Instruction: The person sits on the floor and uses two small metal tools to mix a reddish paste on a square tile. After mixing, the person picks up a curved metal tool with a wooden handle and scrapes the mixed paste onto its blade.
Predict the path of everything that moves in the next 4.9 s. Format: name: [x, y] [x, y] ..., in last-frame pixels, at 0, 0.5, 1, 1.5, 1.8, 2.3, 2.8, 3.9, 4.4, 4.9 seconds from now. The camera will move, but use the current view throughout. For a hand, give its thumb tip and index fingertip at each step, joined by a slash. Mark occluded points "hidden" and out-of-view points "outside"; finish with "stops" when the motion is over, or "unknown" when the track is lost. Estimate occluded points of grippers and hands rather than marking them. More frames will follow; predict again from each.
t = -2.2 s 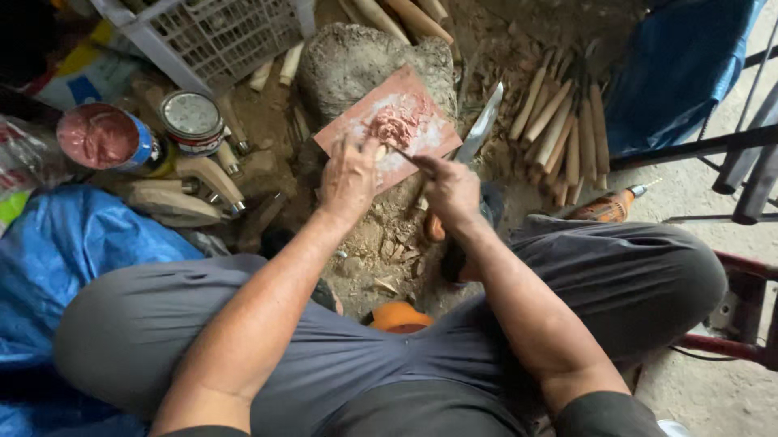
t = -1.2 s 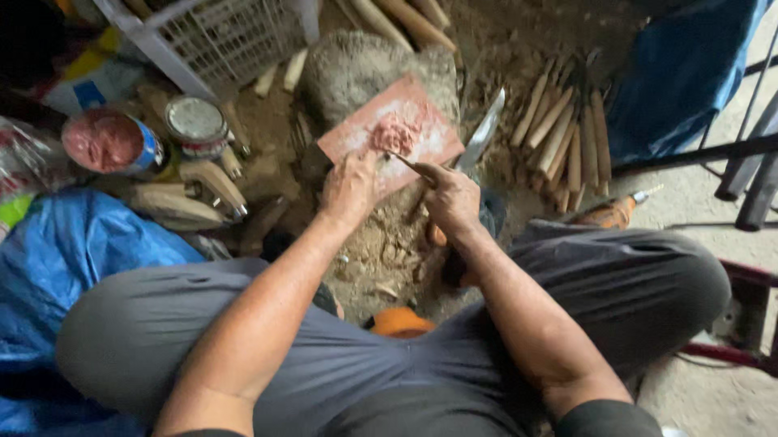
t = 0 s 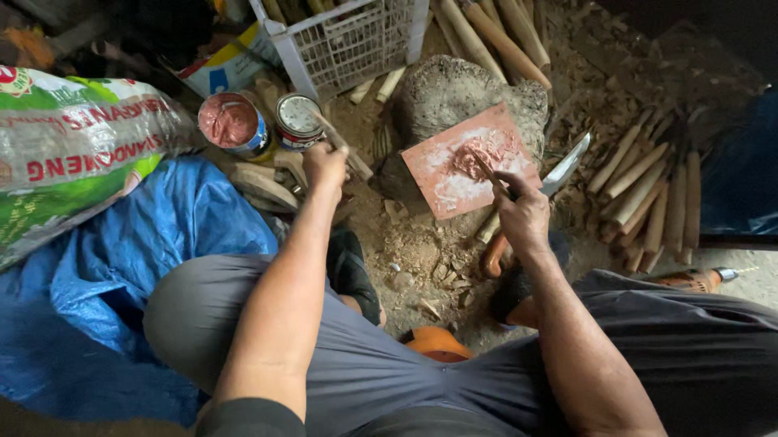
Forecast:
reddish square tile with paste: [470, 161] [470, 161] [470, 161] [470, 161] [470, 161] [461, 162] [456, 146] [471, 146] stops
narrow mixing spatula: [492, 177] [489, 178] [501, 182] [532, 172] [535, 170] [509, 181] [506, 167] [513, 182] stops
flat mixing spatula: [339, 142] [292, 93] [297, 102] [302, 111] [305, 117] stops
large knife with orange handle: [545, 191] [545, 191] [545, 191] [545, 191] [545, 191] [545, 191] [545, 191] [545, 191] [560, 208] [544, 215]
left hand: [346, 146]/[344, 151] [313, 107]/[303, 103] [280, 95]/[276, 86] [308, 104]/[280, 89] [399, 158]/[366, 132] [422, 200]/[417, 199] [414, 175]/[405, 174] [490, 193]/[489, 186] [491, 155]/[494, 145] [465, 127]/[469, 122]
right hand: [496, 188]/[498, 173] [499, 194]/[502, 180] [509, 193]/[513, 186] [532, 193]/[541, 178] [539, 190]/[540, 178] [506, 195]/[503, 184] [502, 184]/[502, 170] [549, 208]/[559, 207] [525, 220]/[531, 221] [503, 220]/[517, 222]

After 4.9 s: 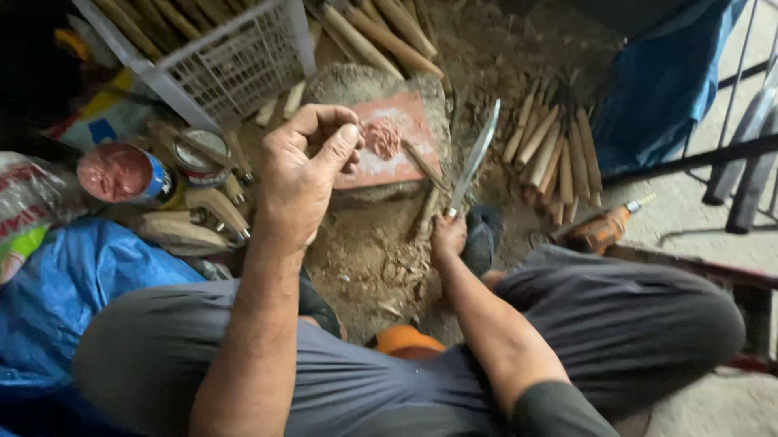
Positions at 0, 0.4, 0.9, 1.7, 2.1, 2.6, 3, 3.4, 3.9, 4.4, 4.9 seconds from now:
large knife with orange handle: [459, 194] [442, 223] [442, 217] hidden hidden hidden [448, 237] stops
bunch of wooden-handled sickles: [552, 146] [552, 146] [552, 146] [552, 146] [550, 158] [533, 160] [508, 158] [471, 162] [480, 171] [473, 173] [473, 173]
pale wooden sickle handle: hidden hidden hidden hidden hidden hidden hidden hidden [466, 156] [452, 170] [452, 170]
orange-brown wooden handle: hidden hidden hidden hidden hidden [574, 188] [574, 188] [574, 188] [574, 188] [542, 179] [539, 172]
left hand: [350, 129]/[354, 123] [354, 140]/[357, 134] [370, 149]/[373, 143] [513, 188]/[499, 180] [554, 179]/[528, 144] [537, 174]/[512, 167] [492, 187]/[469, 170] [451, 197]/[431, 165] [467, 225]/[454, 183] [438, 292]/[433, 262] [416, 241]/[403, 237]
right hand: [436, 207]/[449, 207] [414, 237]/[426, 249] [423, 236]/[435, 238] [561, 176]/[589, 165] [557, 166]/[564, 193] [541, 166]/[525, 185] [504, 178]/[491, 184] [453, 191]/[467, 188] [524, 211]/[578, 209] [495, 211]/[513, 212] [502, 202]/[537, 187]

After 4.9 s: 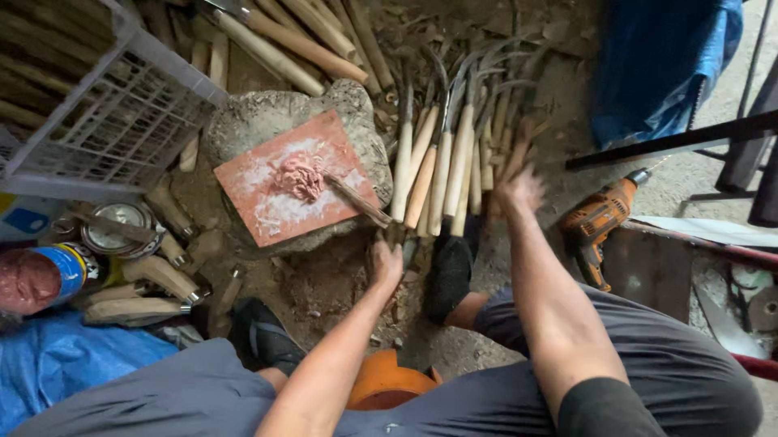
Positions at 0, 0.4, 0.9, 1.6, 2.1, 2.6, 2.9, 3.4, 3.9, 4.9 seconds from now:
large knife with orange handle: [407, 252] [407, 252] [407, 252] [407, 252] [407, 252] [407, 252] [407, 252] [407, 252] [403, 262] [419, 346]
bunch of wooden-handled sickles: [446, 155] [449, 151] [454, 150] [466, 147] [466, 147] [466, 140] [461, 138] [456, 133] [451, 146] [451, 146]
curved sickle blade: [407, 97] [407, 97] [404, 121] [442, 139] [443, 56] [324, 49] [262, 63] [252, 67] [277, 56] [285, 41]
pale wooden sickle handle: [402, 172] [402, 172] [400, 200] [450, 240] [403, 247] [254, 284] [189, 314] [175, 336] [194, 299] [209, 306]
orange-brown wooden handle: [518, 152] [561, 163] stops
left hand: [401, 237]/[388, 234] [396, 228]/[390, 223] [412, 235]/[398, 216] [444, 281]/[439, 277] [383, 309]/[385, 285] [344, 284]/[348, 264] [318, 296]/[316, 246] [324, 308]/[318, 284] [306, 267]/[308, 243] [329, 260]/[312, 231]
right hand: [490, 179]/[529, 154] [396, 178]/[390, 151] [435, 167]/[436, 131] [510, 172]/[539, 179] [492, 181]/[529, 159] [479, 180]/[527, 157] [472, 192]/[519, 169] [457, 174]/[486, 137] [413, 243]/[431, 239] [438, 348]/[444, 359]

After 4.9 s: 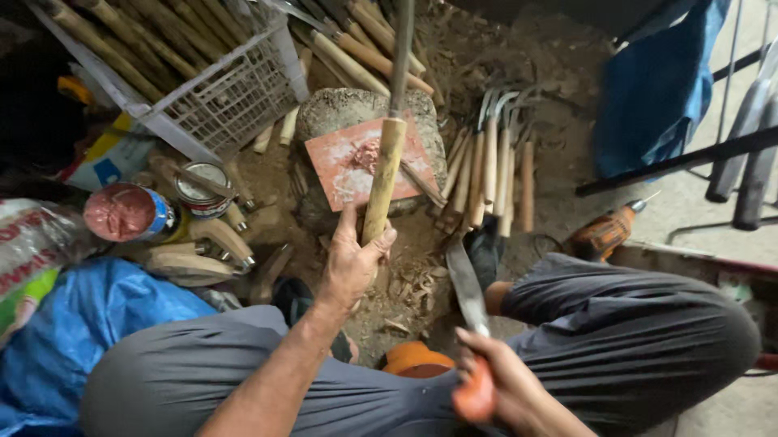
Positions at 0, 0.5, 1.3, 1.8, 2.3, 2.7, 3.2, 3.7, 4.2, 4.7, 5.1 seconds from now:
large knife with orange handle: [470, 303] [549, 246] [439, 186] [347, 186] [360, 187] [344, 241] [338, 260] [358, 268] [387, 268] [398, 276] [398, 276]
curved sickle blade: [402, 51] [360, 69] [332, 133] [269, 247] [228, 207] [223, 208] [229, 201] [244, 206] [252, 198] [264, 213] [269, 177]
pale wooden sickle handle: [382, 188] [386, 217] [389, 253] [373, 272] [321, 256] [304, 252] [305, 257] [307, 261] [307, 278] [320, 280] [358, 256]
left hand: [396, 228]/[384, 204] [401, 240]/[397, 215] [408, 272]/[412, 250] [164, 221]/[258, 201] [207, 203]/[248, 219] [219, 207]/[251, 220] [227, 211]/[253, 224] [233, 200]/[257, 214] [244, 188]/[269, 206] [238, 183]/[278, 197] [276, 177]/[283, 164]
right hand: [465, 337]/[471, 347] [526, 348]/[528, 336] [401, 271]/[395, 233] [370, 287]/[366, 260] [395, 264]/[394, 250] [381, 293]/[378, 269] [381, 294]/[380, 278] [386, 298]/[378, 275] [402, 287]/[409, 258] [312, 292]/[310, 276] [353, 271]/[356, 251]

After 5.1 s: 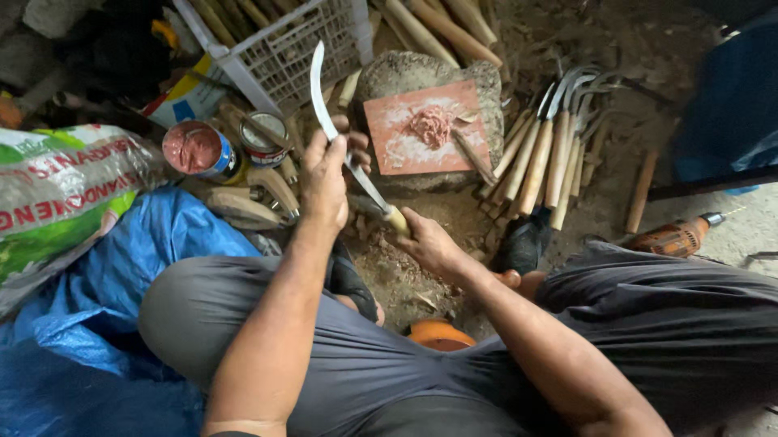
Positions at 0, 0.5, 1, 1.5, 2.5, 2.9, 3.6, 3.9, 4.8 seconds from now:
reddish square tile with paste: [425, 127] [425, 127] [428, 125] [458, 101] stops
curved sickle blade: [331, 131] [344, 156] [360, 151] [390, 115] [379, 135] [378, 143] [381, 130] stops
pale wooden sickle handle: [401, 226] [497, 182] [490, 176] [481, 175] [495, 183] [455, 209] [439, 202] [411, 194] [413, 193]
left hand: [336, 134]/[344, 121] [359, 171]/[356, 165] [371, 158]/[368, 150] [404, 113]/[404, 104] [378, 125]/[373, 115] [377, 142]/[370, 127] [457, 184]/[446, 167] [426, 165]/[421, 163] [425, 163]/[420, 162]
right hand: [394, 240]/[400, 220] [480, 178]/[498, 164] [472, 175]/[486, 160] [465, 175]/[479, 159] [481, 178]/[498, 166] [440, 183]/[453, 166] [446, 165]/[456, 158] [501, 139]/[515, 134] [528, 116]/[532, 109]

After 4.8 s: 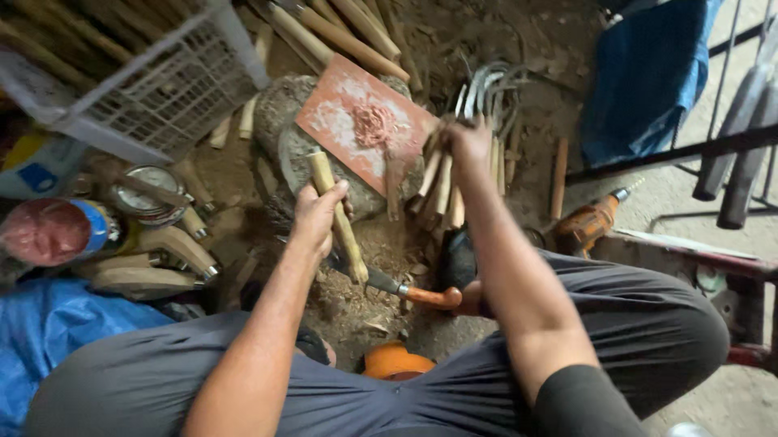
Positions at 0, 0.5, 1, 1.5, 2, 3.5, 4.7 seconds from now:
narrow mixing spatula: [393, 185] [393, 185] [393, 185] [393, 185] [393, 185] [426, 153] [387, 148]
pale wooden sickle handle: [338, 218] [332, 231] [331, 227] [335, 223] [337, 219] [355, 222] [355, 213]
orange-brown wooden handle: [559, 178] [559, 175] [545, 179] [531, 168] [529, 175] stops
left hand: [345, 185]/[339, 184] [338, 204]/[334, 195] [336, 198]/[333, 189] [343, 194]/[338, 186] [344, 191]/[339, 181] [372, 195]/[368, 198] [374, 195]/[364, 203]
right hand: [441, 119]/[444, 111] [557, 190]/[562, 197] [527, 194]/[531, 193] [504, 194]/[509, 181] [506, 193]/[509, 176] [455, 175]/[450, 161] [417, 165]/[405, 157]

